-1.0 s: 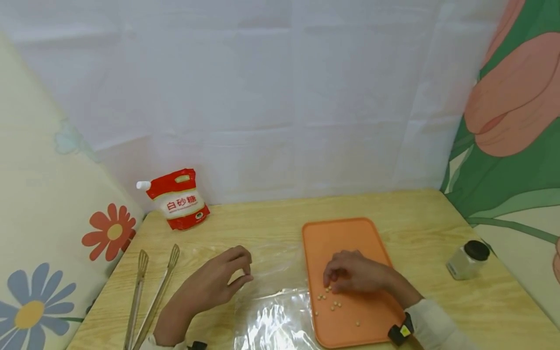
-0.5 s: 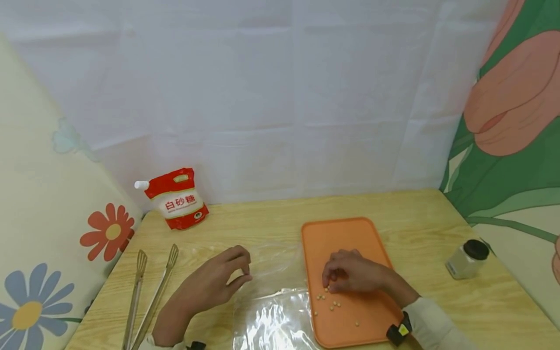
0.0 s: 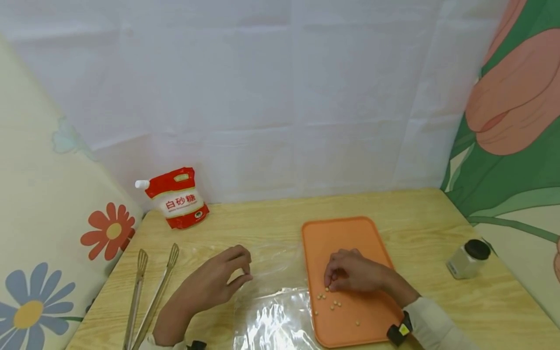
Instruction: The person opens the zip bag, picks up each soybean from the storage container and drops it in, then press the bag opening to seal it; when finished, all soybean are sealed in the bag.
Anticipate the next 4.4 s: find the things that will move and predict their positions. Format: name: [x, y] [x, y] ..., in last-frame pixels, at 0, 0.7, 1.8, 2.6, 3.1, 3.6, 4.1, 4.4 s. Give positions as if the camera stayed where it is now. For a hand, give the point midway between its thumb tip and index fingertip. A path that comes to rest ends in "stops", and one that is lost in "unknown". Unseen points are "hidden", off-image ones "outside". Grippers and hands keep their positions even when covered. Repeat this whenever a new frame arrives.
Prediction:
right hand: [309, 285] [305, 275] [271, 247] [293, 257] [306, 284] [306, 288] [304, 288] [296, 275]

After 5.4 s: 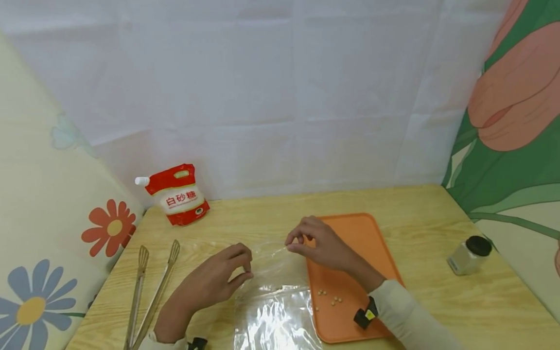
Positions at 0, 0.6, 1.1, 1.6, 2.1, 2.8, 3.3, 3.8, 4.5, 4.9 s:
right hand: [270, 245] [289, 243] [303, 286] [304, 290] [303, 290] [302, 285] [296, 264] [282, 247] [270, 241] [288, 250]

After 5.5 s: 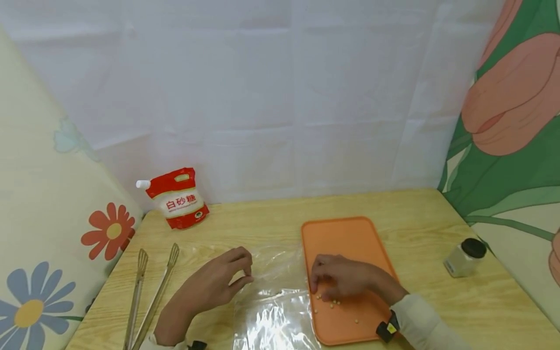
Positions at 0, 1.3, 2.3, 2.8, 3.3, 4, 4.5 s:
right hand: [298, 292] [294, 279] [279, 254] [271, 253] [265, 245] [295, 271] [296, 292]

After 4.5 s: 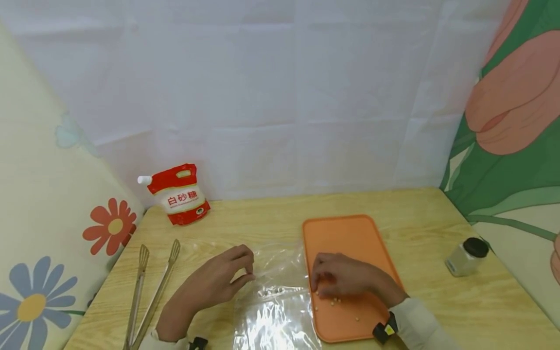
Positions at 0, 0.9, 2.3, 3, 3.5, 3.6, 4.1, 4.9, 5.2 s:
right hand: [297, 290] [297, 290] [282, 244] [270, 246] [279, 239] [284, 243] [300, 295] [299, 306] [300, 303]

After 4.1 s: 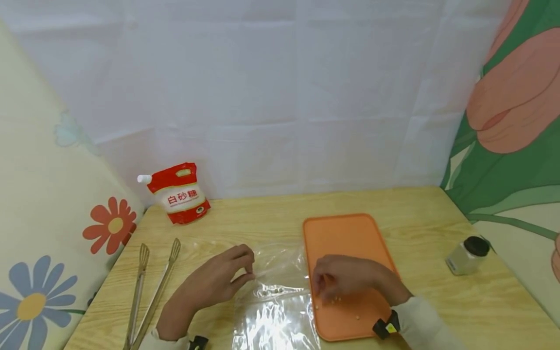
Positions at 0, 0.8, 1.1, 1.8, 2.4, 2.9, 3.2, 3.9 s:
right hand: [300, 294] [300, 305] [300, 302] [298, 292] [282, 255] [272, 249] [268, 244] [316, 291]

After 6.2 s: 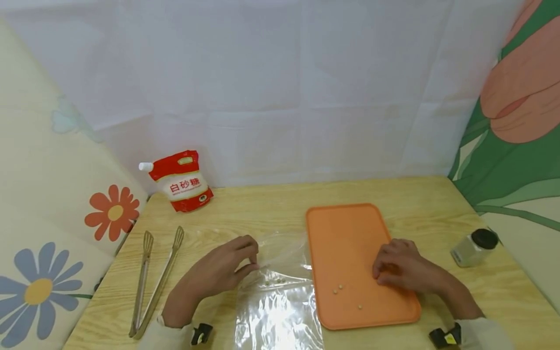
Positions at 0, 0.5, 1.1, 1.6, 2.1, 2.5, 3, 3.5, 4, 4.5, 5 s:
right hand: [356, 276] [358, 275] [360, 273] [357, 274] [357, 273] [349, 256] [314, 228] [284, 228] [279, 227] [314, 270] [321, 284]

